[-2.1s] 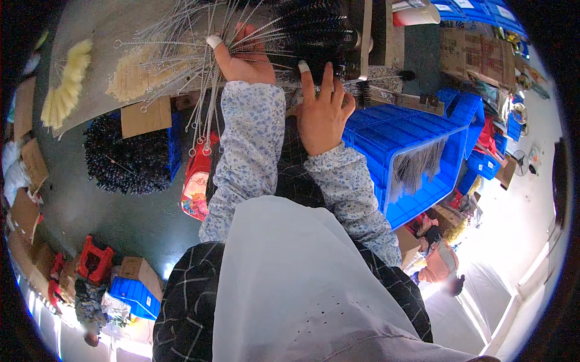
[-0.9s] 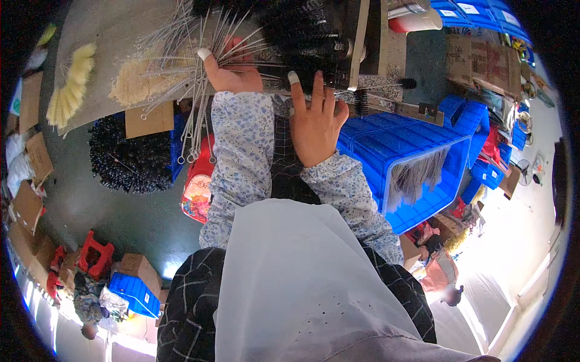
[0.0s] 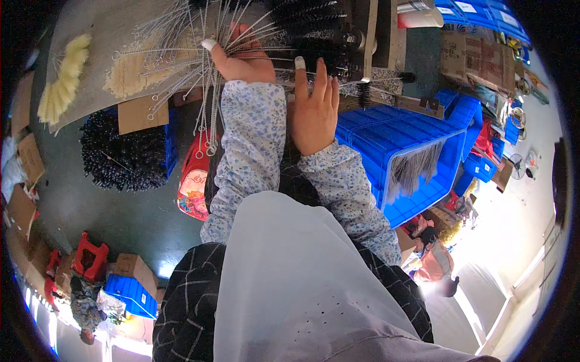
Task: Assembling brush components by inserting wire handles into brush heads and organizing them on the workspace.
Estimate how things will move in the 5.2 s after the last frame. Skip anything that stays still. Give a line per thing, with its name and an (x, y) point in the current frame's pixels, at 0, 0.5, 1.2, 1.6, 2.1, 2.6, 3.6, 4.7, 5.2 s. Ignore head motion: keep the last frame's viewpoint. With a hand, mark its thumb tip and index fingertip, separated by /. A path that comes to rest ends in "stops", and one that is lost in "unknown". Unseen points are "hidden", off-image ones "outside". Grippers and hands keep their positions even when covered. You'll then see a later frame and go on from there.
bunch of black wire-handled brushes: (246, 34) (255, 41) (252, 48) (251, 49) (249, 50) (245, 48) (248, 44) (249, 37) (232, 15)
left hand: (210, 46)/(224, 31) (219, 53)/(236, 33) (214, 66)/(229, 45) (215, 66)/(243, 47) (217, 64)/(231, 46) (213, 64)/(224, 37) (213, 59)/(227, 36) (209, 49)/(226, 29) (203, 40)/(215, 28)
right hand: (301, 97)/(309, 65) (310, 94)/(317, 70) (311, 98)/(310, 81) (307, 93)/(313, 79) (308, 99)/(318, 80) (303, 105)/(319, 81) (300, 101)/(318, 77) (297, 99)/(315, 74) (293, 89)/(309, 68)

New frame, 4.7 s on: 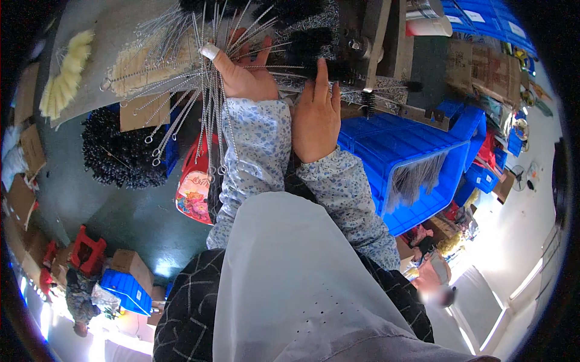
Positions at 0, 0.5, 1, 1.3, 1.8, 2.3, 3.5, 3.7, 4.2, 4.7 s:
bunch of black wire-handled brushes: (245, 40) (229, 16) (227, 14) (225, 13) (203, 5) (189, 2) outside outside outside outside
single black wire-handled brush: hidden hidden hidden hidden hidden hidden (164, 34) (164, 34) (163, 29) (128, 30)
left hand: (203, 53)/(222, 31) (198, 42)/(212, 30) (197, 40)/(215, 30) (193, 43)/(213, 31) (149, 43)/(167, 23) (125, 46)/(150, 23) outside outside (166, 21)/(146, 12) (120, 36)/(109, 26)
right hand: (295, 105)/(314, 79) (291, 94)/(308, 73) (289, 92)/(305, 70) (286, 95)/(300, 72) (268, 166)/(272, 144) (248, 169)/(247, 137) (188, 80)/(201, 73) (173, 81)/(185, 69) (171, 82)/(183, 71) (210, 34)/(212, 45)

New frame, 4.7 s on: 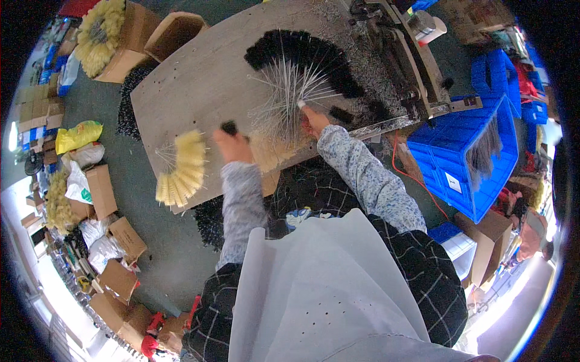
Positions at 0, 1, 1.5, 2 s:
bunch of black wire-handled brushes: (295, 77) (297, 75) (272, 92) (259, 143)
left hand: (235, 136)/(219, 129) (287, 94)/(265, 90) (306, 124)/(293, 107) (285, 172)/(272, 132)
right hand: (295, 113)/(299, 120) (270, 102)/(295, 96) (271, 151)/(274, 106) (322, 125)/(337, 80)

